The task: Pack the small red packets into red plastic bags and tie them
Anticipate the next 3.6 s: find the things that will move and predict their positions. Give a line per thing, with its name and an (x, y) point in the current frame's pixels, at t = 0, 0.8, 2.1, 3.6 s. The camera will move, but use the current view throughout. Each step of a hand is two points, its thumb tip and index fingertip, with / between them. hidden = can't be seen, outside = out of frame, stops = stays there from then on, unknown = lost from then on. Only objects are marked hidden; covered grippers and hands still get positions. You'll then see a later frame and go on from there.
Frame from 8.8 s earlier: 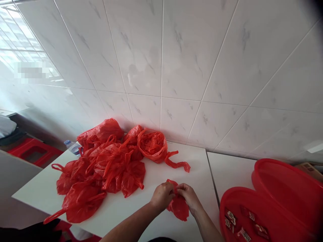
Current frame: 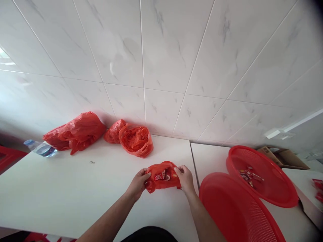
red plastic bag: (163, 177) (165, 177) (160, 184) (159, 189)
left hand: (153, 173)/(151, 173) (151, 171)/(148, 169) (161, 164)/(163, 158) (148, 198)/(151, 185)
right hand: (179, 169)/(180, 172) (170, 198)/(172, 197) (160, 171)/(159, 169) (175, 177)/(172, 176)

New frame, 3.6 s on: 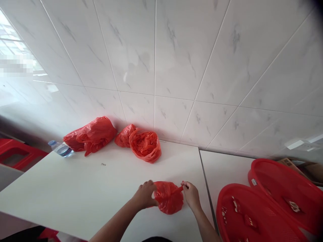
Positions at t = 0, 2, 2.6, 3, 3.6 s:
red plastic bag: (168, 197) (90, 175) stops
red bag stuffed with spare bags: (145, 145) (156, 167) (154, 165) (140, 148) (140, 148)
red plastic bag: hidden hidden (130, 151) (168, 173) (176, 186)
crumpled red plastic bags: hidden hidden (127, 133) (162, 152) (171, 147)
left hand: (157, 206)/(159, 192) (156, 165)/(157, 165) (121, 150)/(116, 151) (155, 163)/(155, 160) (167, 192)/(176, 185)
right hand: (184, 185)/(181, 184) (167, 181)/(172, 167) (160, 171)/(161, 171) (170, 179)/(171, 184) (181, 189)/(177, 188)

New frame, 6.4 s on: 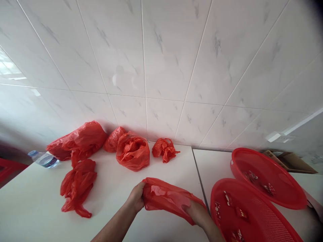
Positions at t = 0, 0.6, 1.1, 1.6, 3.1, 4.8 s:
handful of small red packets: (237, 235) (237, 235) (237, 235) (227, 219) (169, 190) (171, 190)
handful of small red packets: (229, 206) (229, 206) (229, 206) (229, 206) (220, 198) (176, 196)
left hand: (150, 183)/(149, 184) (160, 182)/(161, 188) (155, 180)/(156, 184) (153, 182)/(156, 184) (159, 185)/(160, 182) (159, 184)/(161, 182)
right hand: (184, 205)/(183, 204) (181, 207)/(179, 206) (230, 218)/(232, 207) (226, 218)/(224, 217) (219, 199)/(214, 193) (222, 197)/(222, 199)

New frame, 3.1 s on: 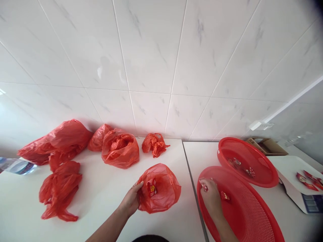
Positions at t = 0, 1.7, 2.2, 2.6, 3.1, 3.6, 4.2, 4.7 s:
red plastic bag: (158, 189) (160, 189) (155, 191) (156, 188) (152, 180) (156, 210) (148, 210) (152, 209)
handful of small red packets: (205, 188) (162, 191) (158, 192) (159, 190) hidden hidden hidden hidden
left hand: (146, 182)/(147, 179) (146, 181)/(148, 179) (146, 181)/(150, 177) (146, 192)/(148, 175) (117, 169)/(125, 157) (150, 194)/(157, 173) (149, 192)/(151, 196) (149, 195)/(149, 197)
right hand: (204, 189)/(200, 183) (207, 186)/(207, 187) (165, 188)/(162, 178) (174, 188)/(176, 179) (190, 172)/(189, 169) (155, 195)/(155, 183) (160, 182)/(156, 198) (159, 191)/(155, 189)

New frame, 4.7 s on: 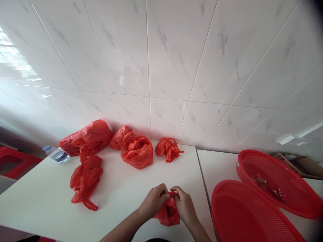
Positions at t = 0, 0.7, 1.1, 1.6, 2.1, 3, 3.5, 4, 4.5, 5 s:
red plastic bag: (168, 211) (165, 209) (167, 211) (110, 179) (104, 179) stops
red plastic bag: hidden hidden hidden hidden hidden (162, 185) (164, 184) (158, 199) (156, 198) (156, 202)
left hand: (165, 197)/(165, 198) (146, 208)/(147, 209) (160, 211)/(166, 203) (104, 182)/(110, 180) (136, 195)/(141, 183) (160, 176)/(161, 179) (151, 173)/(151, 173) (145, 185)/(145, 182) (140, 182)/(141, 178) (165, 195)/(161, 180)
right hand: (174, 194)/(170, 192) (188, 194)/(184, 191) (188, 207)/(184, 205) (186, 214)/(184, 212) (168, 167)/(168, 159) (165, 217)/(161, 203) (182, 194)/(180, 197) (182, 191)/(180, 190) (168, 204)/(167, 203) (170, 213)/(164, 215)

